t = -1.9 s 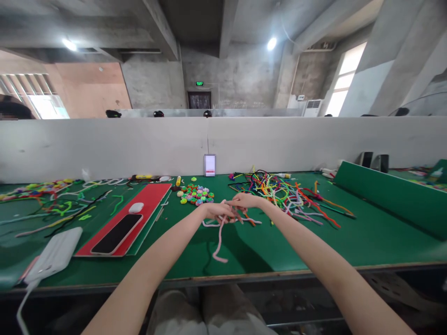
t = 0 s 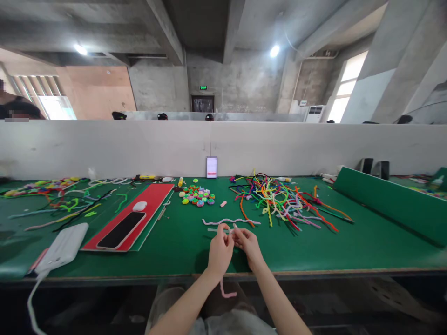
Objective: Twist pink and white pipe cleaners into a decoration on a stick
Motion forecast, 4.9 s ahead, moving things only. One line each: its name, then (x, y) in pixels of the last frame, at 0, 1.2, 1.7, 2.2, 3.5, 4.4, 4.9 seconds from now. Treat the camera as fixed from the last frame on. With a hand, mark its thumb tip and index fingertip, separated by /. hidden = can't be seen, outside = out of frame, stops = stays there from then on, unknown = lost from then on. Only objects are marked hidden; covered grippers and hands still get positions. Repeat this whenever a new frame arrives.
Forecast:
pink pipe cleaner: (223, 282) (230, 304) (230, 304) (239, 304) (223, 255) (230, 262) (235, 287)
translucent white stick: (219, 231) (213, 243) (219, 238) (211, 244) (205, 256) (214, 246) (224, 326)
left hand: (231, 235)/(230, 231) (228, 249)/(220, 256) (228, 251)/(230, 259) (229, 251)/(228, 267) (218, 249)/(221, 253) (229, 265)/(229, 275) (233, 276)/(227, 296)
right hand: (235, 228)/(234, 233) (229, 238)/(229, 243) (234, 237)/(233, 241) (228, 243)/(228, 248) (229, 252)/(226, 253) (235, 251)/(234, 268) (236, 285)/(247, 301)

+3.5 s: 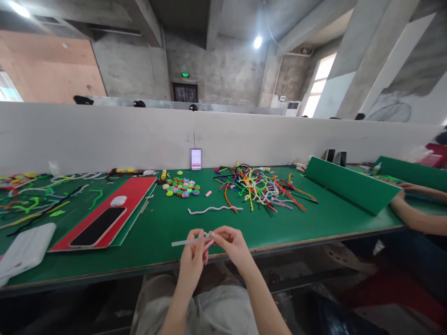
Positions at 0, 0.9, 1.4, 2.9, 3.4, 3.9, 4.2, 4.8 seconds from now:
pink pipe cleaner: (208, 238) (215, 243) (220, 264) (153, 284) (219, 239) (215, 264) (213, 254) (170, 264)
translucent white stick: (191, 241) (199, 231) (210, 297) (166, 258) (207, 228) (199, 296) (199, 272) (200, 239)
left hand: (203, 234)/(206, 237) (214, 247)/(214, 255) (218, 255)/(213, 273) (200, 243)/(203, 251) (218, 245)/(217, 261) (217, 251)/(210, 269) (209, 247)/(209, 261) (207, 247)/(215, 240)
right hand: (214, 235)/(211, 237) (219, 233)/(218, 248) (220, 261)/(230, 273) (201, 243)/(205, 259) (223, 228)/(225, 245) (218, 265)/(225, 277) (215, 253)/(226, 265) (216, 236)/(221, 251)

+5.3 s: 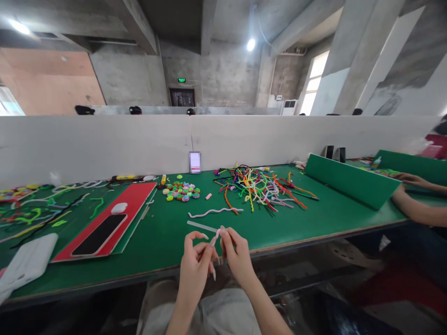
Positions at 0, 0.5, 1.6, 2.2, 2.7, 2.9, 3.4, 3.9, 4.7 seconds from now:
pink pipe cleaner: (217, 236) (219, 242) (221, 271) (210, 241) (217, 233) (219, 232) (219, 236) (220, 244) (223, 246)
translucent white stick: (205, 227) (202, 233) (213, 305) (197, 246) (205, 229) (204, 226) (202, 237) (201, 255) (217, 277)
left hand: (211, 242)/(203, 238) (219, 247)/(216, 238) unknown
right hand: (223, 232)/(223, 247) (223, 234)/(223, 248) (219, 261)/(224, 277) (215, 238)/(215, 249) (224, 231)/(218, 242) (227, 231)/(219, 241) (228, 228)/(227, 247) (225, 231)/(228, 251) (220, 238)/(226, 252)

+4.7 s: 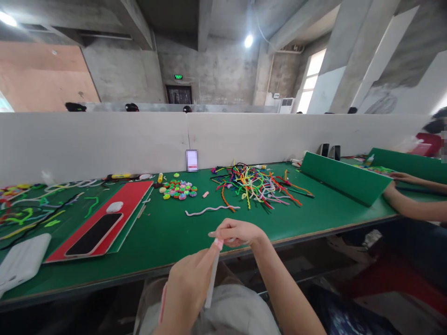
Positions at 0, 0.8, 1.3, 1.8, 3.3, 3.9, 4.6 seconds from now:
pink pipe cleaner: (219, 244) (208, 239) (221, 227) (223, 235) (214, 230) (215, 232) (225, 235)
translucent white stick: (213, 274) (204, 243) (207, 224) (205, 238) (203, 227) (203, 227) (207, 241)
left hand: (212, 262)/(222, 248) (202, 246)/(202, 231) (217, 238)/(187, 220) (222, 249)/(223, 240) (214, 237)/(186, 217) (206, 239)/(213, 237) (214, 257)/(226, 242)
right hand: (216, 236)/(222, 249) (214, 231)/(218, 242) (229, 223)/(229, 239) (232, 222)/(234, 242) (223, 230)/(219, 239) (226, 233)/(222, 244) (234, 233)/(232, 245)

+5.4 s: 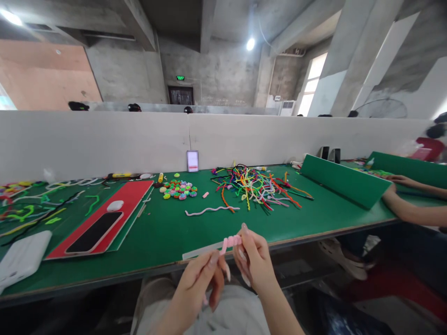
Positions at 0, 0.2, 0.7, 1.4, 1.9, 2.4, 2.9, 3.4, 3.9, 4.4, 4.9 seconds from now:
pink pipe cleaner: (231, 242) (232, 249) (219, 263) (214, 233) (219, 231) (221, 239) (224, 244) (230, 273) (215, 263) (212, 234) (215, 236)
translucent white stick: (210, 248) (208, 262) (216, 257) (205, 232) (208, 227) (207, 241) (208, 255) (230, 298) (213, 277) (203, 235) (203, 237)
left hand: (220, 256)/(228, 269) (219, 255)/(220, 272) (214, 258)/(213, 278) (214, 241)/(207, 225) (213, 241)/(202, 237) (219, 249)/(220, 240) (216, 255)/(222, 251) unknown
right hand: (242, 228)/(241, 254) (240, 233)/(242, 260) (223, 253)/(238, 268) (223, 232)/(223, 243) (229, 234)/(223, 239) (230, 233)/(234, 253) (228, 231)/(233, 249) (225, 262)/(236, 272) (216, 250)/(223, 261) (222, 232)/(220, 244) (226, 234)/(223, 246)

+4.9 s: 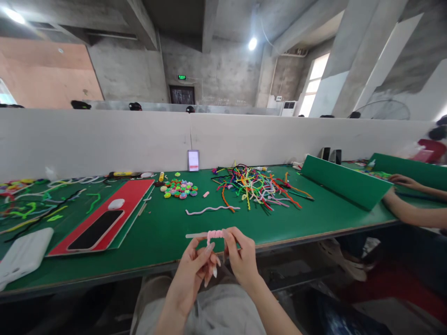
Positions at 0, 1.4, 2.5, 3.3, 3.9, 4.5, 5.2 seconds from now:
pink pipe cleaner: (215, 234) (215, 272) (213, 234) (214, 236) (216, 237) (209, 242) (207, 245)
translucent white stick: (203, 235) (218, 291) (203, 239) (204, 240) (206, 242) (198, 244) (199, 245)
left hand: (213, 245)/(211, 235) (205, 285)/(217, 284) (215, 244)/(211, 236) (215, 244)/(210, 239) (218, 245)/(213, 239) (208, 242)/(207, 247) (209, 243)/(208, 250)
right hand: (226, 233)/(223, 244) (210, 258)/(218, 264) (222, 226)/(224, 242) (224, 231)/(221, 242) (224, 229)/(224, 243) (216, 232)/(216, 250) (213, 246)/(210, 247)

